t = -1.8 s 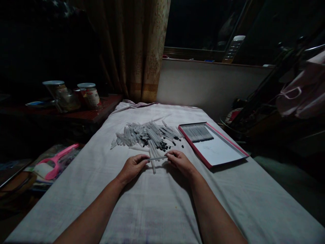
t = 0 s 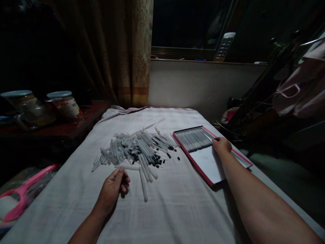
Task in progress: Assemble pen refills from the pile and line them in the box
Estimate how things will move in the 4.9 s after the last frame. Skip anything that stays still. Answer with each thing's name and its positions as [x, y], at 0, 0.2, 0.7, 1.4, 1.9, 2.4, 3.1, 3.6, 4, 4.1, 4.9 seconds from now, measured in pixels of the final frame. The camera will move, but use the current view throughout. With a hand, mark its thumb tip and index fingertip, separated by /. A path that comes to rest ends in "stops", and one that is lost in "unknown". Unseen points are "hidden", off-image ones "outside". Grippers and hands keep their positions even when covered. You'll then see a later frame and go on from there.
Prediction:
translucent pen barrel: hidden hidden hidden hidden [167, 161] [146, 181] [137, 178] [136, 176] stops
thin pen refill: hidden hidden hidden hidden hidden hidden [163, 164] [161, 171] [156, 172] [154, 173] hidden
left hand: [125, 169]/[127, 177] [127, 169]/[127, 178] [128, 170]/[128, 178] [132, 174]/[129, 177] [133, 176]/[132, 179] [142, 190]/[145, 181] [138, 184]/[142, 176] [132, 180]/[137, 174] stops
right hand: [213, 139]/[212, 140] [211, 140]/[211, 140] [212, 141]/[212, 141] [165, 153]/[166, 153] [173, 156]/[173, 155] [154, 181]/[152, 180] [164, 168]/[162, 168] [180, 163]/[178, 162] [180, 165]/[178, 164] [174, 167]/[172, 166] [155, 172]/[149, 167]

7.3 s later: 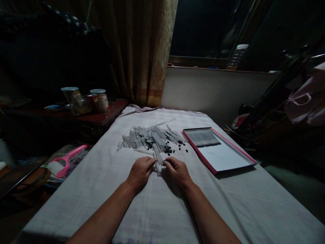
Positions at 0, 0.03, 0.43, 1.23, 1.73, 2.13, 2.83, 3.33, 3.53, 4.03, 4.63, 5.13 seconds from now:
translucent pen barrel: [156, 161] [157, 160] [158, 161] [158, 162] [159, 162] [160, 161] [164, 152] [168, 149] [168, 149] [167, 150] [162, 151] [163, 152]
small clear pen tip: hidden hidden hidden hidden hidden hidden hidden hidden hidden [145, 143] [149, 148] [150, 150]
left hand: [154, 167]/[158, 161] [154, 167]/[158, 162] [154, 167]/[158, 161] [154, 168]/[158, 163] [154, 167]/[159, 163] [155, 167]/[160, 162] [155, 153]/[156, 153] [152, 142]/[153, 142] [147, 139]/[147, 138] [146, 141]/[146, 144] [150, 145]/[149, 150] [153, 148]/[150, 153]
right hand: [165, 162]/[164, 165] [165, 162]/[164, 167] [165, 163]/[164, 163] [164, 163]/[164, 166] [165, 163]/[164, 165] [165, 162]/[165, 167] [172, 148]/[173, 157] [175, 148]/[174, 151] [175, 148]/[176, 151] [175, 149]/[175, 151] [173, 152]/[172, 154] [174, 152]/[174, 159]

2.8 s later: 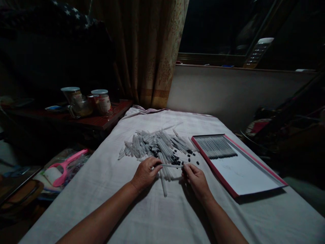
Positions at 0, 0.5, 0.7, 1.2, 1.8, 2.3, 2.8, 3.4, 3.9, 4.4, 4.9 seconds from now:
translucent pen barrel: [172, 166] [177, 163] [177, 163] [176, 163] [170, 165] [171, 166] [171, 167] [180, 163] [174, 164] [171, 167] [169, 174]
small clear pen tip: hidden hidden hidden [151, 154] [154, 160] [157, 163] [157, 163] [152, 159] [158, 159] [159, 163] hidden
left hand: [161, 166]/[162, 166] [159, 152]/[159, 152] [152, 147]/[152, 145] [152, 152]/[152, 155] [157, 157]/[154, 161] [160, 162]/[156, 165] [161, 162]/[155, 165] [153, 160]/[152, 160] [160, 160]/[157, 161] [161, 163]/[159, 163] [164, 170]/[162, 171]
right hand: [184, 164]/[184, 174] [186, 163]/[184, 165] [187, 163]/[186, 164] [187, 165]/[185, 165] [184, 168]/[182, 169] [185, 168]/[184, 175] [184, 169]/[184, 173] [190, 164]/[191, 166] [184, 169]/[182, 168] [181, 171]/[178, 171] [176, 178]/[171, 182]

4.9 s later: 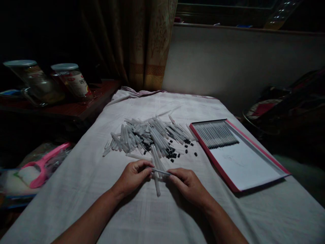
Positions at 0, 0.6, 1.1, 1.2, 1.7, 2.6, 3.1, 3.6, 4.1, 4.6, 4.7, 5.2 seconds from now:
translucent pen barrel: [161, 172] [236, 127] [232, 127] [231, 128] [235, 131] [232, 130] [234, 130] [233, 130] [233, 130] hidden hidden hidden
translucent pen barrel: hidden hidden hidden hidden hidden hidden hidden hidden [167, 134] [170, 138] [163, 149] [151, 156]
left hand: [155, 169]/[153, 168] [149, 157]/[147, 150] [152, 158]/[149, 157] [152, 158]/[149, 157] [153, 160]/[151, 159] [153, 160]/[151, 159] [153, 160]/[151, 159] [152, 159]/[150, 160] [143, 153]/[143, 163] [146, 156]/[147, 157] [147, 159]/[148, 153] [150, 162]/[152, 158]
right hand: [169, 176]/[163, 180] [236, 133]/[235, 133] [235, 134]/[235, 135] [234, 133]/[233, 134] [241, 141]/[241, 142] [232, 134]/[229, 133] [244, 143]/[241, 142] [241, 138]/[236, 137] [170, 137]/[169, 137] [176, 143]/[173, 143] [174, 152]/[172, 151] [179, 143]/[176, 143]

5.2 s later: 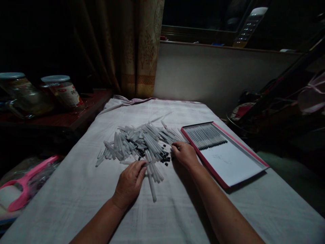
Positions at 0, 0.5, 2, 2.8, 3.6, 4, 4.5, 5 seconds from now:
translucent pen barrel: [146, 162] [144, 162] [149, 166] [154, 168] stops
thin pen refill: [167, 142] [174, 143] hidden hidden hidden hidden hidden hidden
small black end cap: hidden hidden [168, 163] [165, 167] stops
left hand: [145, 168]/[148, 164] [143, 166]/[147, 160] [148, 169]/[150, 164] [151, 172]/[153, 167] stops
right hand: [172, 146]/[170, 147] [183, 147]/[182, 146] [168, 166]/[167, 165] [167, 170]/[163, 167] [166, 170]/[163, 172] [167, 171]/[164, 169] [167, 171]/[164, 171] [167, 171]/[164, 168]

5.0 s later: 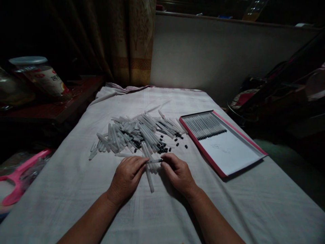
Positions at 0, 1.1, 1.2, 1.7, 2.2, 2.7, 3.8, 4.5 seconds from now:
left hand: [146, 166]/[150, 160] [146, 166]/[149, 161] [146, 167]/[150, 161] [147, 167]/[151, 161] [147, 168]/[151, 162] [137, 161]/[140, 157] [139, 161]/[139, 158] [144, 168]/[145, 167]
right hand: [164, 163]/[160, 160] [163, 163]/[160, 162] [162, 162]/[160, 165] [162, 161]/[162, 168] [161, 161]/[160, 166] [171, 156]/[171, 156] [172, 157]/[169, 155] [164, 168]/[159, 169]

